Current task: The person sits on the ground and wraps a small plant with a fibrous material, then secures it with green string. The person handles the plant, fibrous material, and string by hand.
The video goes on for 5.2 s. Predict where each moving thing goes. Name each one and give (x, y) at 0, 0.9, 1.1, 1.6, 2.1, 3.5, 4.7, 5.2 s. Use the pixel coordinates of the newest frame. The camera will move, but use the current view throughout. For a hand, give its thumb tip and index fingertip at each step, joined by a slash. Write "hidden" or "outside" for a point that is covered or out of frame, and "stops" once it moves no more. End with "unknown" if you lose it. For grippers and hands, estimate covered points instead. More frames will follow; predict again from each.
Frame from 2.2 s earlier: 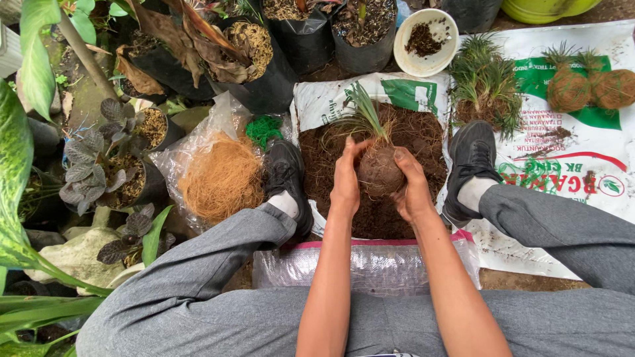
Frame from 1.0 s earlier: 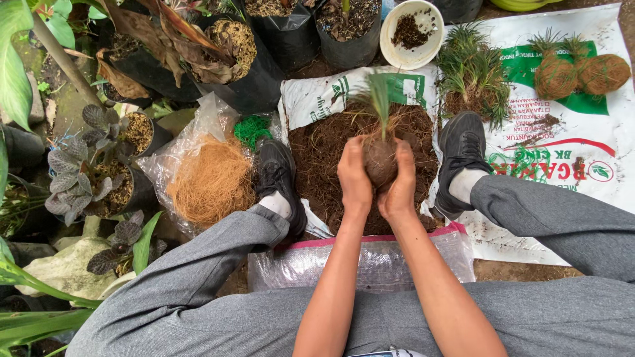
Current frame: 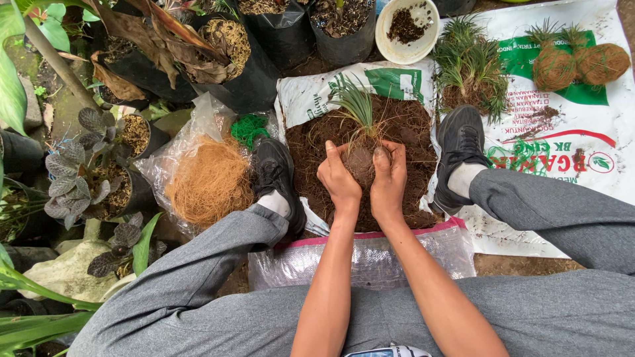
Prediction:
left hand: (328, 144)/(351, 144) (346, 137)/(363, 134) (343, 139)/(360, 134) (358, 139)/(362, 140) (350, 145)/(359, 141) (358, 145)/(366, 141) (354, 144)/(361, 136) (367, 145)/(366, 133)
right hand: (380, 152)/(379, 147) (383, 139)/(372, 142) (369, 150)/(368, 139) (359, 162)/(374, 141) (379, 148)/(375, 136) (389, 139)/(379, 142) (380, 143)/(376, 140) (388, 144)/(388, 138)

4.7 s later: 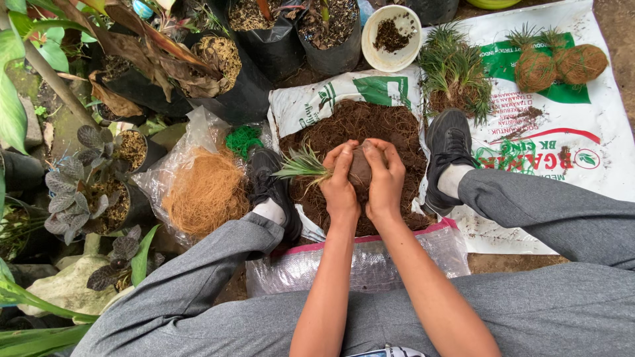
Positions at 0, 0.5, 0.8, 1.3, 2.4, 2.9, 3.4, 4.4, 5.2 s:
small grassy plant with soil ball: (359, 166) (367, 165) (362, 158) (356, 164) (350, 148) (366, 144) (366, 152) (365, 163) (367, 166)
left hand: (345, 150)/(352, 143) (357, 150)/(357, 139) (345, 146)/(349, 140) (340, 152)/(343, 141) (325, 142)/(332, 136) (365, 147)/(351, 126) (365, 147)/(357, 131) (357, 148)/(358, 134) (353, 145)/(362, 136)
right hand: (371, 149)/(367, 146) (379, 149)/(379, 143) (363, 149)/(373, 138) (381, 141)/(370, 136) (374, 142)/(357, 135) (375, 146)/(373, 128) (374, 149)/(372, 132) (373, 154)/(372, 136) (379, 145)/(373, 139)

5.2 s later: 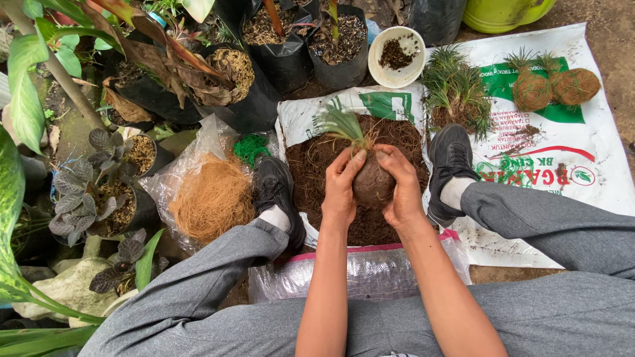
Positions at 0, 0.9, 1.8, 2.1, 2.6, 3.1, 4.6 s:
small grassy plant with soil ball: (372, 177) (372, 169) (373, 163) (371, 178) (381, 178) (360, 175) (369, 154)
left hand: (360, 156)/(368, 147) (349, 152)/(364, 144) (360, 157)/(360, 145) (359, 157)/(371, 143) (350, 164)/(365, 144) (326, 165)/(348, 154) (350, 167)/(333, 136)
right hand: (384, 156)/(378, 151) (391, 151)/(376, 145) (380, 159)/(381, 145) (389, 158)/(379, 157) (424, 155)/(399, 152) (370, 168)/(368, 156) (386, 160)/(385, 142)

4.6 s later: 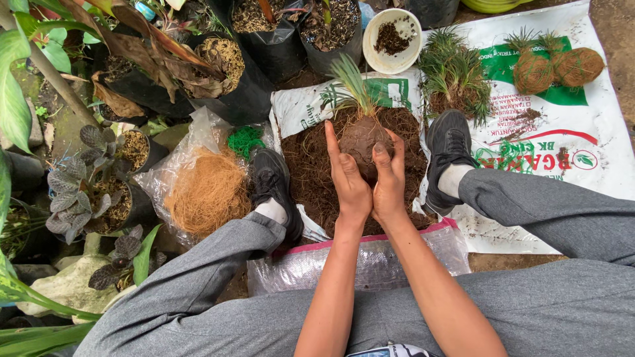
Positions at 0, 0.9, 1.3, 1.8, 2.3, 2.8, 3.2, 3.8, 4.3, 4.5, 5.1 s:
small grassy plant with soil ball: (364, 144) (358, 141) (358, 144) (363, 148) (367, 151) (374, 160) (370, 161) (372, 165) (364, 163) (371, 159) (366, 166)
left hand: (345, 157)/(328, 125) (331, 144)/(337, 123) (326, 144)/(339, 126) (347, 144)/(349, 129) (363, 150)/(356, 130) (348, 150)/(360, 131) (356, 151)/(360, 132) (358, 151)/(364, 134) (344, 141)/(360, 130) (345, 142)/(359, 129) (347, 150)/(366, 138)
right hand: (382, 149)/(381, 131) (354, 161)/(377, 120) (358, 160)/(371, 118) (377, 143)/(374, 123) (389, 141)/(378, 128) (396, 146)/(390, 133) (386, 147)/(376, 132) (387, 145)/(377, 134) (382, 145)/(380, 139) (358, 169)/(379, 135) (349, 188)/(379, 143)

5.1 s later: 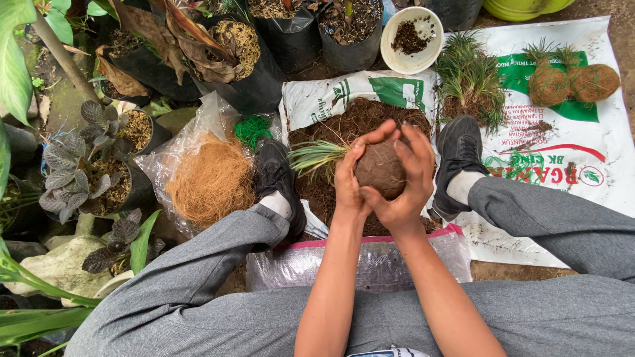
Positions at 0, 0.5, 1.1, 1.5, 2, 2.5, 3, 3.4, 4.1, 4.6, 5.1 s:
small grassy plant with soil ball: (379, 167) (376, 169) (369, 171) (365, 173) (380, 168) (378, 167) (373, 171) (371, 169) (373, 163) (376, 160) (372, 153)
left hand: (359, 148)/(379, 138) (353, 153)/(373, 138) (350, 151)/(363, 147) (346, 146)/(361, 146) (359, 152)/(383, 140) (359, 149)/(377, 145) (362, 149)/(367, 137) (326, 142)/(350, 150) (358, 148)/(364, 132) (361, 150)/(367, 139) (348, 145)/(361, 135)
right hand: (362, 187)/(396, 144) (369, 167)/(386, 145) (354, 168)/(371, 153) (346, 184)/(357, 159) (364, 174)/(371, 163) (365, 170)/(372, 155) (393, 151)/(370, 142) (388, 150)/(371, 148) (385, 150)/(381, 143) (375, 155)/(380, 142) (359, 163)/(379, 134)

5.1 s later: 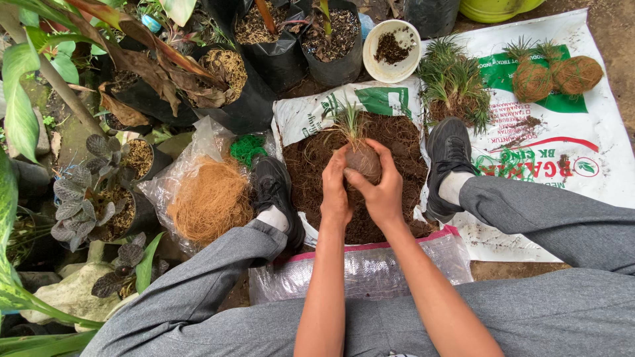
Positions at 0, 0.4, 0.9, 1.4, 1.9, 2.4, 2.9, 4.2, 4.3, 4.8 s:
small grassy plant with soil ball: (362, 162) (357, 164) (367, 165) (358, 168) (363, 168) (361, 166) (358, 174) (364, 173) (365, 172) (359, 182)
left hand: (339, 156)/(351, 145) (337, 158)/(350, 149) (354, 159)/(359, 150) (335, 160)/(347, 146) (347, 161)/(350, 146) (328, 156)/(349, 145) (334, 150)/(355, 149) (351, 160)/(356, 149) (351, 158)/(357, 149) (345, 161)/(359, 158)
right hand: (349, 172)/(367, 143) (344, 174)/(365, 145) (364, 160)/(373, 147) (355, 167)/(365, 146) (357, 167)/(368, 149) (362, 166)/(370, 145) (345, 181)/(361, 157) (362, 167)/(366, 150) (364, 166)/(367, 150) (347, 182)/(366, 153)

